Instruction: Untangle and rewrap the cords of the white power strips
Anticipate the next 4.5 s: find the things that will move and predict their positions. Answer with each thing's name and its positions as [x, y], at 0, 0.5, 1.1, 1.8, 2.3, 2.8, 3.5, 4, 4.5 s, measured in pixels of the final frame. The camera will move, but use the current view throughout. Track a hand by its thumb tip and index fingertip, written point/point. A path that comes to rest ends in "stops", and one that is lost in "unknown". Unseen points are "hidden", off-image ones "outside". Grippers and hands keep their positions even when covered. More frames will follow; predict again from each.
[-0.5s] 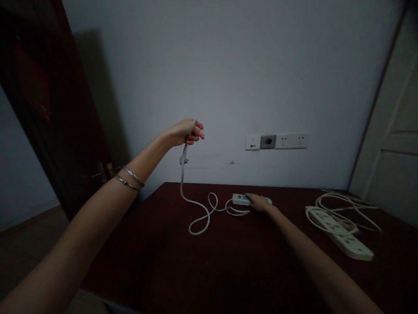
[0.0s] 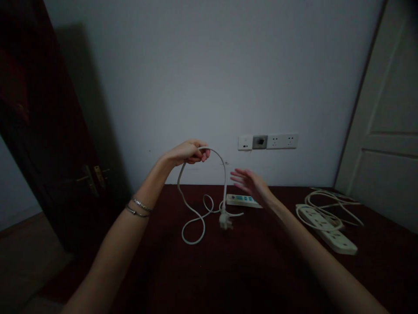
left hand: [202, 160]/[207, 157] [206, 171]/[204, 169] [229, 197]/[233, 193] [232, 194]/[230, 190] [218, 180]/[221, 181] [231, 187]/[231, 182] [232, 192]/[235, 194] [216, 188]/[219, 193] [238, 199]/[244, 199]
right hand: [245, 171]/[237, 171] [238, 179]/[237, 184] [257, 171]/[261, 167] [238, 189]/[233, 187] [247, 184]/[242, 184] [232, 195]/[236, 202] [258, 169]/[267, 180] [290, 168]/[299, 177] [238, 181]/[241, 187]

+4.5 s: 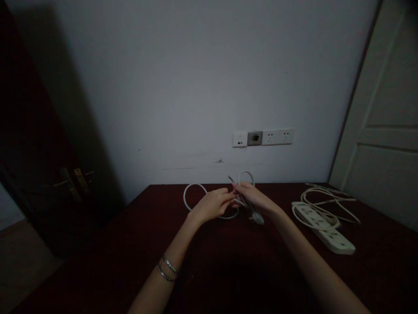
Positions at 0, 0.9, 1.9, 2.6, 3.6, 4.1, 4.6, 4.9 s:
left hand: [232, 202]/[238, 202] [224, 192]/[225, 195] [224, 190]/[225, 188] [232, 212]/[238, 213] [219, 199]/[223, 191] [226, 192]/[226, 189] [226, 189]/[223, 191] [225, 192]/[222, 195]
right hand: [231, 182]/[235, 189] [230, 194]/[234, 200] [280, 156]/[288, 170] [249, 174]/[254, 186] [236, 184]/[243, 189] [246, 173]/[248, 181] [240, 176]/[247, 187] [238, 179]/[245, 190]

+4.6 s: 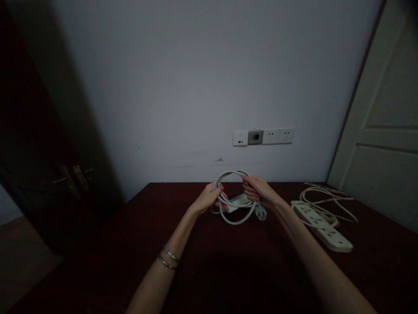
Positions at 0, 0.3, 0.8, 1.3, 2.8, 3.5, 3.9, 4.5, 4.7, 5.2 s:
white power strip with blue sockets and cord: [238, 202] [236, 204] [240, 203] [237, 197] [167, 232] [183, 227] [194, 216] [183, 218] [173, 221] [172, 230]
left hand: [226, 187]/[224, 190] [225, 190]/[222, 193] [232, 209]/[232, 208] [225, 189]/[229, 192] [219, 202]/[220, 206] [223, 192]/[225, 175] [227, 191]/[234, 182] [217, 188]/[218, 184] [210, 197]/[213, 192] [209, 207]/[218, 201]
right hand: [241, 174]/[247, 185] [239, 177]/[245, 188] [261, 164]/[267, 172] [272, 130]/[283, 131] [241, 147]/[241, 155] [227, 190]/[231, 201] [233, 189]/[242, 197] [237, 199]/[237, 197] [234, 193]/[238, 197] [227, 197]/[226, 197]

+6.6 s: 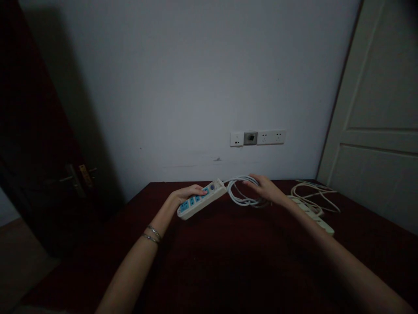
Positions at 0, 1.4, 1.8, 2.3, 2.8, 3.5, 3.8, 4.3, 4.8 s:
white power strip with blue sockets and cord: [202, 200] [259, 192] [266, 194] stops
left hand: [206, 195]/[208, 199] [262, 192]/[266, 189] [268, 193]/[273, 192] [267, 196]/[274, 191] [247, 198]/[248, 186] [205, 205]/[209, 201] [206, 208]/[207, 203] stops
right hand: [244, 182]/[246, 186] [291, 223]/[295, 227] [300, 227]/[300, 229] [302, 227]/[302, 229] [292, 214]/[300, 220] [227, 213]/[228, 206] stops

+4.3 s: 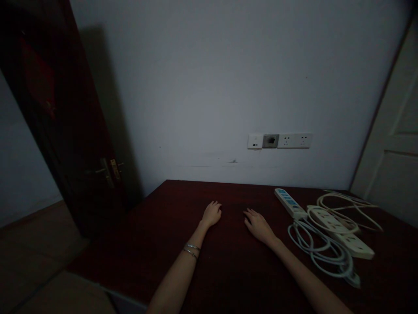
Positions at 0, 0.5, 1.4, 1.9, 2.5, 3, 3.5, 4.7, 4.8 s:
left hand: [219, 210]/[221, 206] [219, 210]/[221, 206] [219, 209]/[221, 205] [219, 210]/[221, 205] [219, 210]/[221, 205] [219, 209]/[222, 205] [254, 210]/[259, 216] [215, 187]/[218, 191] [203, 173]/[206, 176]
right hand: [246, 219]/[244, 213] [245, 218]/[244, 212] [305, 203]/[307, 199] [323, 235]/[330, 235] [322, 229]/[315, 230] unknown

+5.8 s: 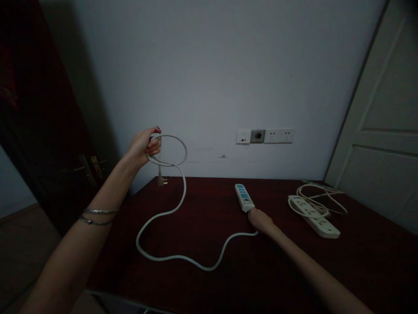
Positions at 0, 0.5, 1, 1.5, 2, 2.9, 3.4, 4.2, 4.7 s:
white power strip with blue sockets and cord: [244, 198] [243, 199] [245, 204] [243, 199] [244, 199] [245, 198] [244, 194] [252, 201] [228, 186]
left hand: [159, 131]/[161, 132] [194, 144]/[198, 150] [204, 165]/[204, 168] [217, 188]/[212, 192] [230, 182]/[233, 176] [246, 185]/[247, 187] [249, 167]/[251, 174] [244, 204]/[256, 199] unknown
right hand: [248, 215]/[248, 218] [232, 187]/[233, 178] [258, 147]/[255, 156] [302, 131]/[302, 125] [236, 173]/[231, 168] [257, 174]/[255, 163] [257, 173]/[258, 183] [270, 130]/[268, 142] [330, 120]/[325, 124]

